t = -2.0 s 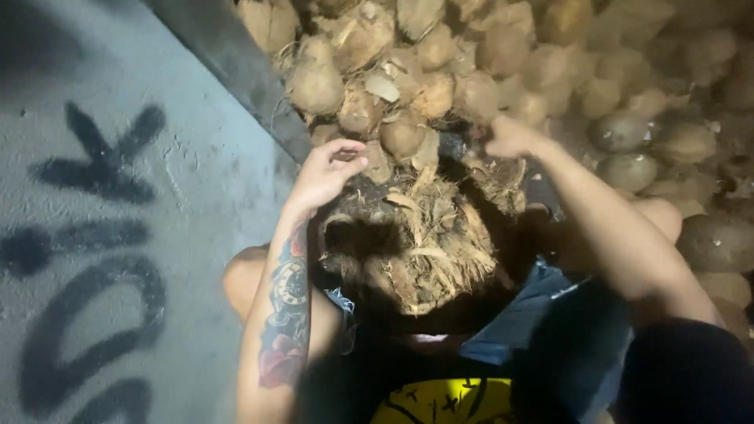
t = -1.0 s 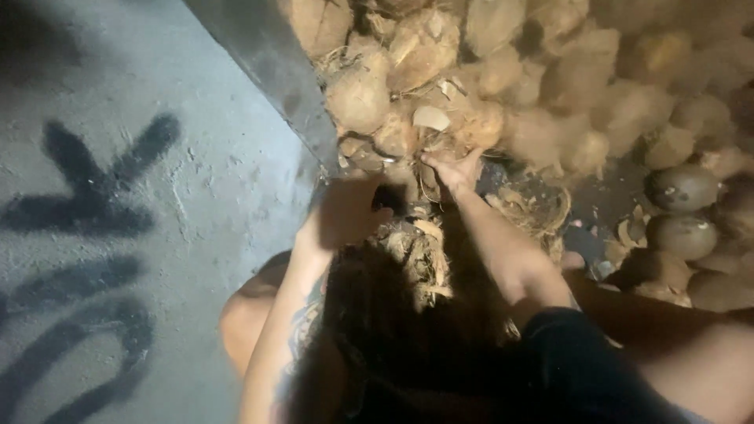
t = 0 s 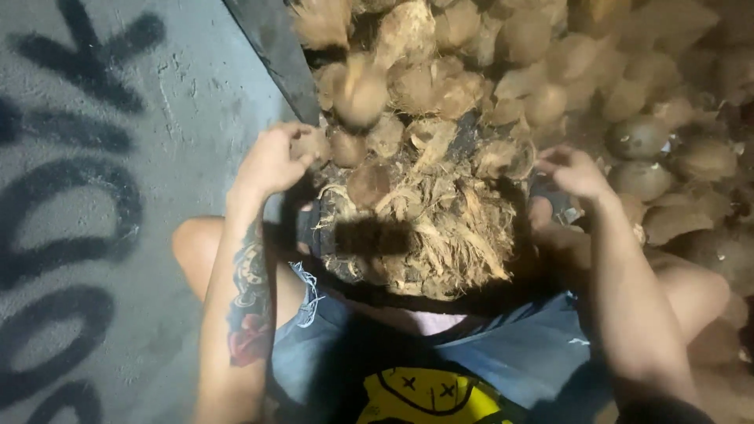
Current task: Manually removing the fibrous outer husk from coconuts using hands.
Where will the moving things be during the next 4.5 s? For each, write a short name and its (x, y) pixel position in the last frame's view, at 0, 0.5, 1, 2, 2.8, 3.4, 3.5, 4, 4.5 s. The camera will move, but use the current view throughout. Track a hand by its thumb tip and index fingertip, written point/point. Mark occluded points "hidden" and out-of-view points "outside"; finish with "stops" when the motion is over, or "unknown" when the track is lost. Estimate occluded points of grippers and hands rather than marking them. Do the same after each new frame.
fibrous brown coconut: hidden hidden hidden hidden hidden hidden hidden (505, 114) (434, 100)
left hand: (311, 155)/(316, 133) (312, 139)/(311, 116) (329, 144)/(325, 123) (353, 158)/(350, 130) (362, 158)/(368, 137) (369, 161)/(366, 147) (374, 156)/(371, 144) (426, 118)/(426, 102) (425, 120)/(420, 87)
right hand: (535, 162)/(539, 157) (526, 185)/(533, 164) (543, 187)/(540, 169) (548, 182)/(546, 171) (515, 189)/(523, 190) (485, 187)/(533, 180) (486, 189)/(527, 174) (482, 165)/(537, 106) (426, 138)/(461, 83)

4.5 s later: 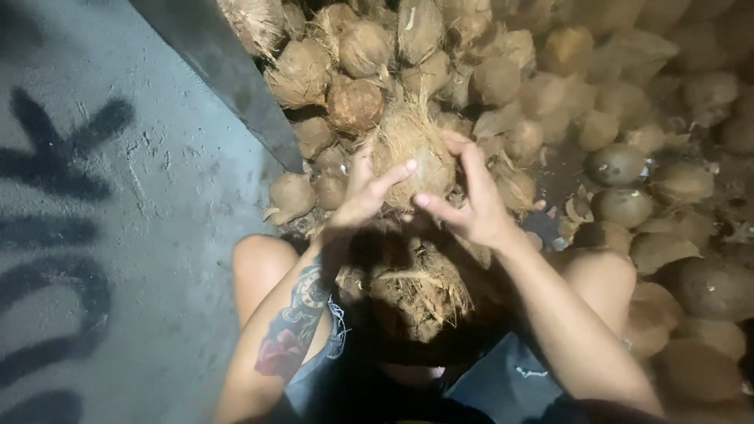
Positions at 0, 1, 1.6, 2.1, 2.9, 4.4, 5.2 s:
fibrous brown coconut: (412, 155) (425, 172) (435, 165) (416, 180) (413, 177) (409, 190) (430, 187)
left hand: (405, 174)/(399, 140) (442, 196)/(427, 140) (446, 200)/(433, 143) (433, 204)/(421, 155) (393, 171)/(376, 159) (423, 176)/(395, 143) (418, 185)/(422, 157)
right hand: (407, 196)/(436, 140) (466, 137)/(460, 139) (481, 124)/(477, 121) (438, 147)/(430, 162) (473, 78)/(468, 111) (448, 205)/(458, 220) (447, 131)/(432, 145)

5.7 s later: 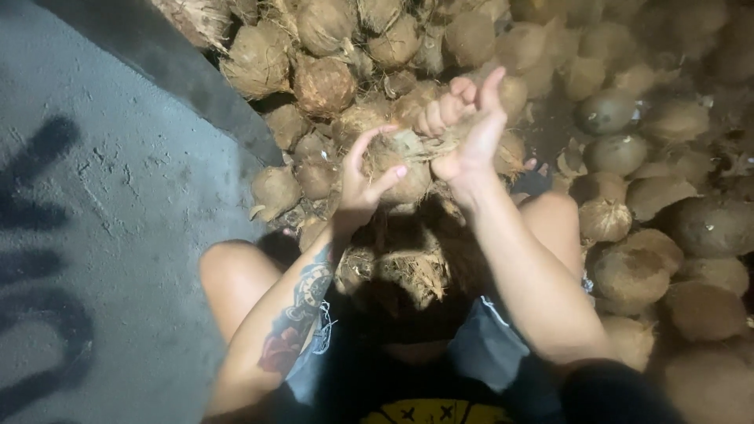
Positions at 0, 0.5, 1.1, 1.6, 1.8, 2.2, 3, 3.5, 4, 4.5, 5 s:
fibrous brown coconut: (398, 168) (404, 166) (402, 147) (414, 146) (424, 149) (443, 160) (371, 159) (384, 171) (394, 165) (404, 178) (412, 182)
tuft of coconut husk: (438, 139) (443, 104) (456, 59) (498, 82) (514, 85) (549, 70) hidden hidden hidden hidden hidden
left hand: (406, 167)/(395, 125) (403, 156)/(368, 136) (394, 140)/(404, 102) (388, 119)/(400, 119) (404, 143)/(409, 112) (415, 174)/(418, 127) (328, 147)/(343, 121) (379, 150)/(370, 133) (374, 162)/(376, 121) (369, 175)/(394, 130) (399, 189)/(421, 141)
right hand: (497, 71)/(458, 100) (431, 115)/(432, 107) (429, 106)/(436, 104) (497, 93)/(474, 102) (508, 87)/(496, 102) (537, 88)/(534, 79) (468, 267)/(453, 241) (394, 168)/(409, 165) (468, 138)/(478, 131) (484, 119)/(488, 126) (444, 154)/(457, 162)

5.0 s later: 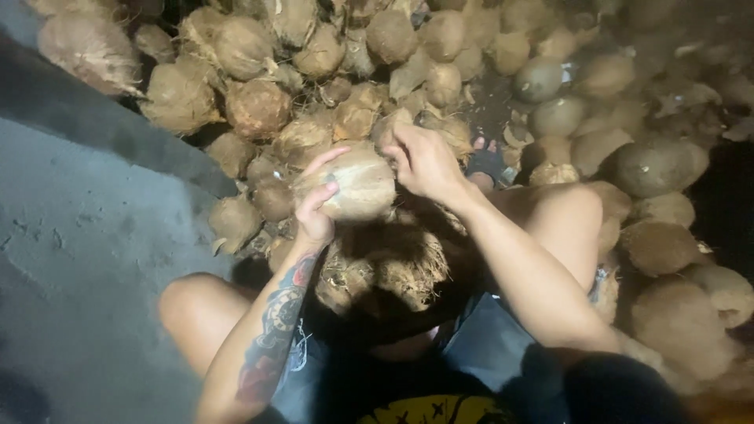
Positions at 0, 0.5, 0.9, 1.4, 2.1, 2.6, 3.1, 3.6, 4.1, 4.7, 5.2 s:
fibrous brown coconut: (356, 183) (359, 183) (328, 160) (360, 189) (377, 168) (384, 198) (390, 185) (379, 185) (393, 190) (395, 180) (405, 201)
left hand: (338, 192)/(352, 142) (346, 179)/(359, 136) (348, 152)/(302, 136) (375, 216)/(361, 171) (402, 195)/(368, 149) (394, 223)/(389, 166) (404, 213)/(391, 154) (377, 223)/(376, 146) (398, 209)/(391, 145) (380, 199)/(394, 173) (410, 223)/(401, 183)
right hand: (384, 148)/(398, 154) (355, 170)/(352, 144) (346, 148)/(346, 124) (349, 181)/(346, 144) (377, 139)/(397, 136) (368, 153)/(371, 152) (438, 107)/(414, 164) (494, 104)/(439, 171) (394, 131)/(384, 156) (506, 69)/(455, 123) (420, 102)/(394, 152)

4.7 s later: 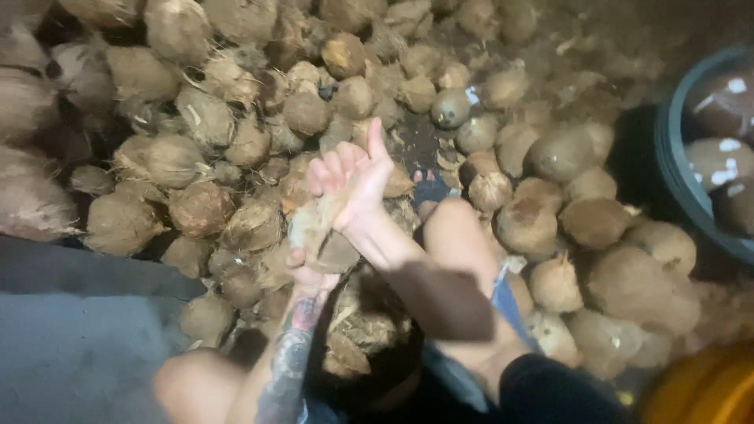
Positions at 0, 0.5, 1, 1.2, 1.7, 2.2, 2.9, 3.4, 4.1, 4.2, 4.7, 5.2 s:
fibrous brown coconut: (325, 237) (341, 253) (344, 258) (340, 251) (322, 244) (324, 258) (337, 239) (268, 278) (296, 266) (300, 263) (305, 264) (323, 260)
strip of coconut husk: hidden hidden hidden (349, 200) (357, 180) (313, 216) (358, 162) (407, 149) hidden hidden hidden hidden
left hand: (321, 257)/(329, 229) (354, 271)/(338, 236) (371, 260)/(357, 233) (353, 261)/(340, 237) (340, 265)/(319, 197) (357, 264)/(349, 250) (351, 247)/(325, 206) (257, 280)/(259, 245) (329, 279)/(288, 237) (331, 273)/(286, 239) (325, 284)/(300, 239) (347, 290)/(314, 225)
right hand: (382, 121)/(357, 175) (321, 166)/(315, 213) (325, 242)/(313, 211) (341, 210)/(331, 191) (367, 170)/(336, 164) (299, 248)/(313, 254) (368, 129)/(374, 163) (376, 162)/(430, 123) (305, 275)/(289, 240) (300, 263)/(312, 257) (355, 149)/(372, 156) (342, 181)/(351, 184)

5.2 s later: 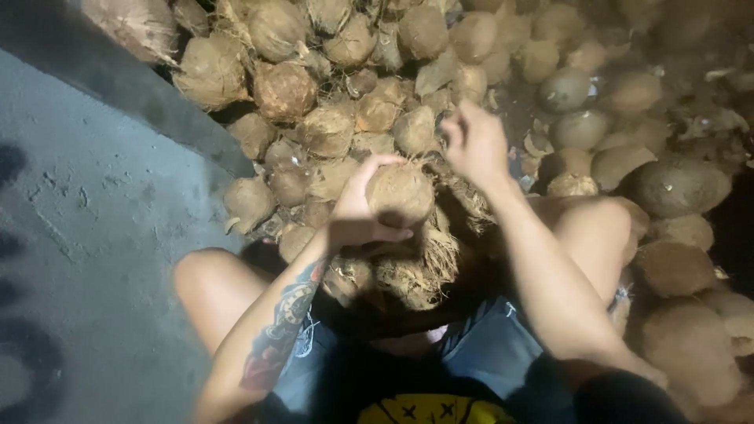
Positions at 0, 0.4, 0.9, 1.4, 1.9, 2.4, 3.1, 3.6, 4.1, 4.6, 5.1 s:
fibrous brown coconut: (399, 196) (399, 191) (412, 184) (368, 188) (364, 179) (373, 180) (368, 178) (376, 183) (375, 187) (378, 186) (377, 179)
left hand: (412, 234)/(404, 157) (408, 231)/(395, 157) (414, 219)/(408, 156) (379, 205)/(355, 150) (350, 141)/(368, 156) (377, 156)/(350, 163) (357, 142)/(368, 161) (359, 165)/(383, 163) (344, 168)/(376, 155) (343, 170)/(377, 160) (365, 169)/(393, 163)
right hand: (441, 124)/(450, 131) (397, 177)/(396, 157) (416, 151)/(430, 157) (453, 235)/(453, 229) (366, 190)/(368, 163) (406, 141)/(416, 145) (422, 138)/(438, 147) (445, 118)/(453, 131) (432, 139)/(438, 148) (419, 149)/(428, 162) (402, 167)/(411, 166)

